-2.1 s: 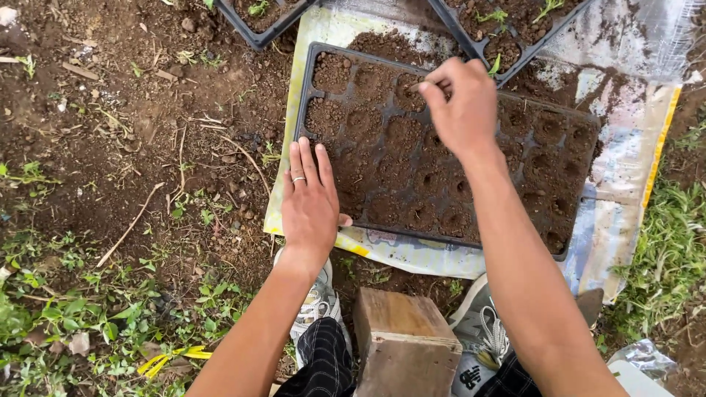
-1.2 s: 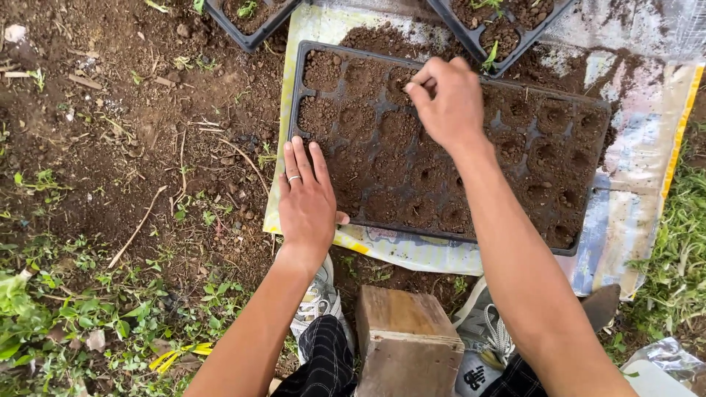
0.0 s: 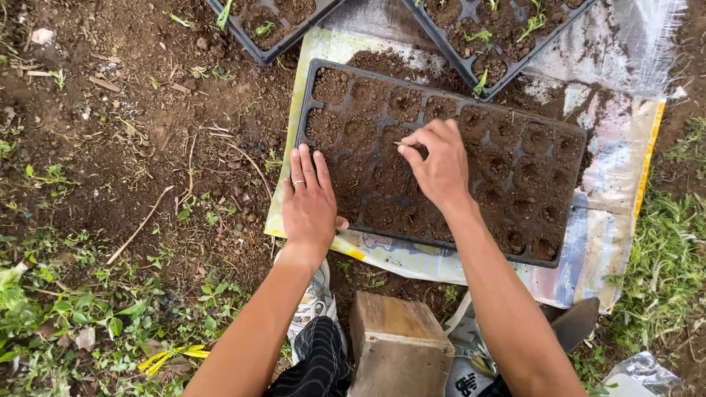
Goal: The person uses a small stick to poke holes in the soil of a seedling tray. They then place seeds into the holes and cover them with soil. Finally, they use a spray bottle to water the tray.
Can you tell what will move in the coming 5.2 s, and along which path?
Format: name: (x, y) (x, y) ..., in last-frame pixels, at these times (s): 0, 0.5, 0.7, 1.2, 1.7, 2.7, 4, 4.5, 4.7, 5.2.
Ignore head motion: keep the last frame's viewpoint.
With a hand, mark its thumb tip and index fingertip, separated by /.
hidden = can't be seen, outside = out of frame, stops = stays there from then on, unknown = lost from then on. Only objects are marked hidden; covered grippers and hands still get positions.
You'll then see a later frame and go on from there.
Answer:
small wooden stick: (399, 144) (407, 140) (398, 142) (401, 142) (402, 138) (395, 188) (387, 182) stops
right hand: (405, 146)/(405, 145) (414, 139)/(417, 141) (405, 143)/(407, 143) (409, 142)/(409, 142) (410, 140)/(413, 139) (402, 190)/(402, 188) (390, 187)/(391, 184) (401, 185)/(401, 183) stops

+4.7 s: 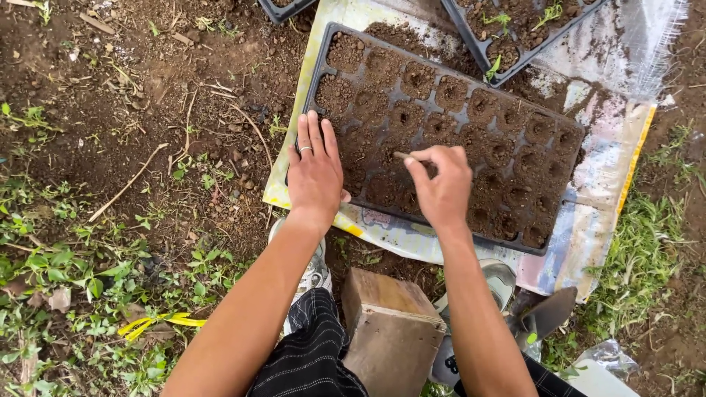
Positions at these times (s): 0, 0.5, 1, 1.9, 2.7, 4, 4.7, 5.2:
small wooden stick: (403, 156) (403, 155) (401, 156) (401, 152) (393, 199) (382, 196) stops
right hand: (411, 159)/(412, 157) (411, 160)/(412, 157) (408, 161)/(410, 158) (407, 157)/(409, 152) (401, 200)/(401, 199) (387, 198)/(387, 198) (390, 196)/(390, 196) (391, 195)/(391, 195)

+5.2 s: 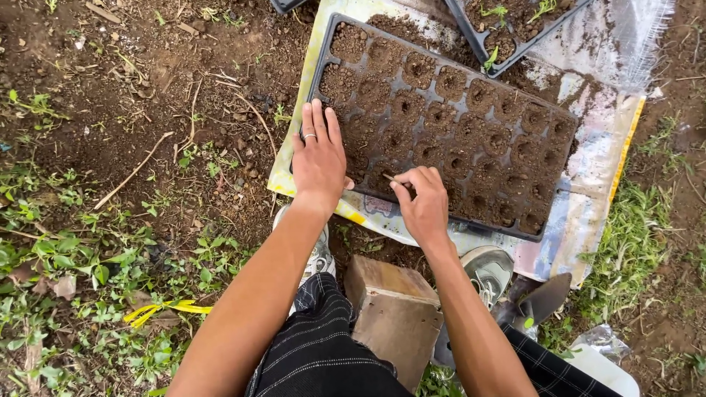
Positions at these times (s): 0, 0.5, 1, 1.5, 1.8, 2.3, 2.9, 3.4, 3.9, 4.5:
small wooden stick: (389, 176) (389, 177) (388, 177) (398, 172) (390, 173) (385, 170) (356, 168) stops
left hand: (349, 189)/(328, 110) (348, 188)/(328, 110) (349, 188)/(329, 110) (349, 189)/(328, 109) (349, 188)/(329, 111) (341, 189)/(330, 109) (331, 183)/(306, 120) stops
right hand: (395, 179)/(395, 179) (394, 182)/(396, 181) (391, 181)/(393, 180) (406, 175)/(404, 175) (397, 176)/(398, 175) (392, 174)/(392, 173) (358, 170)/(361, 170) (357, 171)/(361, 171) (360, 170)/(365, 171) (366, 170)/(369, 172)

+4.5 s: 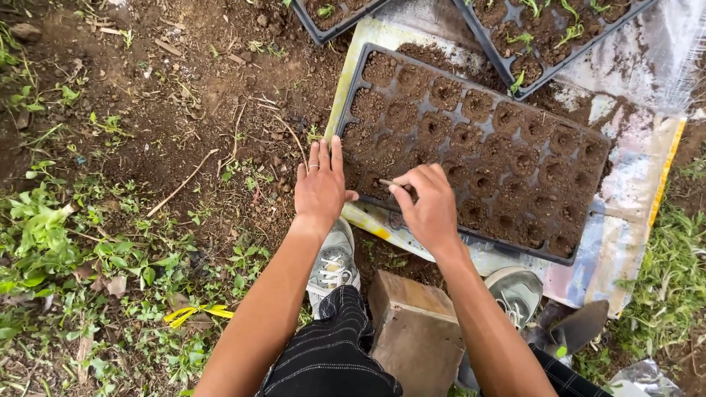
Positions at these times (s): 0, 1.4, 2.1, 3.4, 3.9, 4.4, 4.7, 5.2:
small wooden stick: (387, 182) (386, 182) (389, 182) (387, 151) (391, 147) (400, 141) (396, 144) (409, 126)
right hand: (393, 186)/(396, 187) (390, 185)/(393, 186) (394, 183)/(397, 185) (389, 153)/(391, 152) (396, 146)/(396, 148) (407, 140)/(410, 142) (404, 144)/(403, 145) (417, 126)/(418, 127)

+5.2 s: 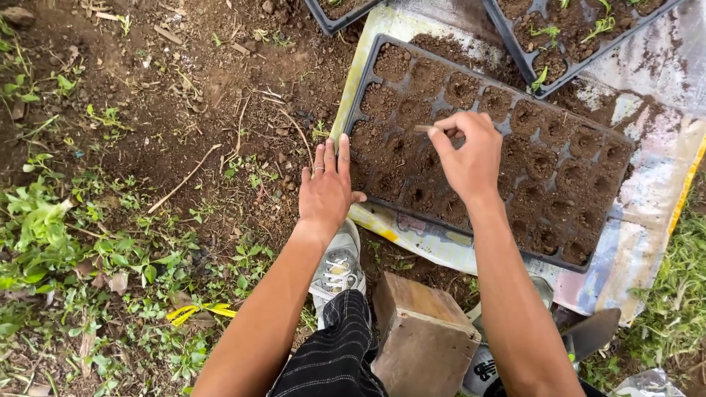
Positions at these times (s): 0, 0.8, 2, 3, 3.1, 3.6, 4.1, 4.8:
small wooden stick: (425, 128) (415, 110) (417, 114) (413, 114) (417, 111) (418, 113) (429, 107) (445, 96)
right hand: (433, 128)/(434, 130) (422, 110)/(422, 111) (423, 115)/(423, 115) (416, 117)/(419, 116) (424, 110)/(423, 111) (424, 110)/(425, 113) (440, 108)/(438, 109) (456, 98)/(457, 97)

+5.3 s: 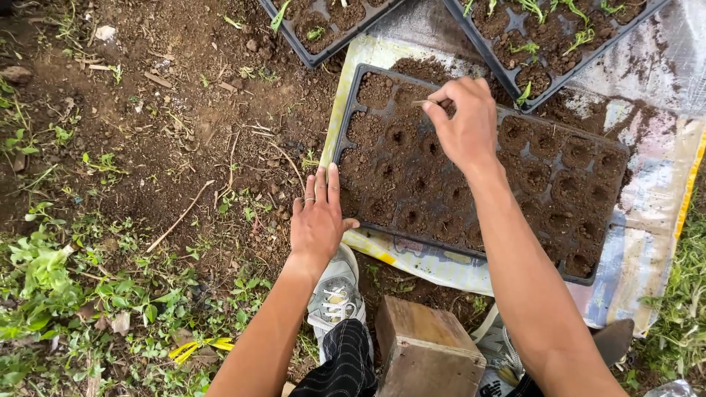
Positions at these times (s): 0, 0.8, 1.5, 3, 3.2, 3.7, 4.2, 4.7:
small wooden stick: (420, 103) (423, 98) (415, 101) (423, 97) (422, 96) (420, 92) (383, 85) (384, 86)
left hand: (359, 224)/(332, 168) (361, 224)/(332, 168) (359, 224)/(332, 165) (363, 223)/(332, 165) (361, 223)/(328, 169) (359, 222)/(323, 188) stops
right hand: (430, 103)/(430, 102) (436, 100)/(436, 99) (414, 105)/(420, 111) (426, 98)/(431, 100) (425, 96)/(431, 100) (427, 96)/(431, 93) (385, 89)/(390, 91) (387, 90)/(394, 91)

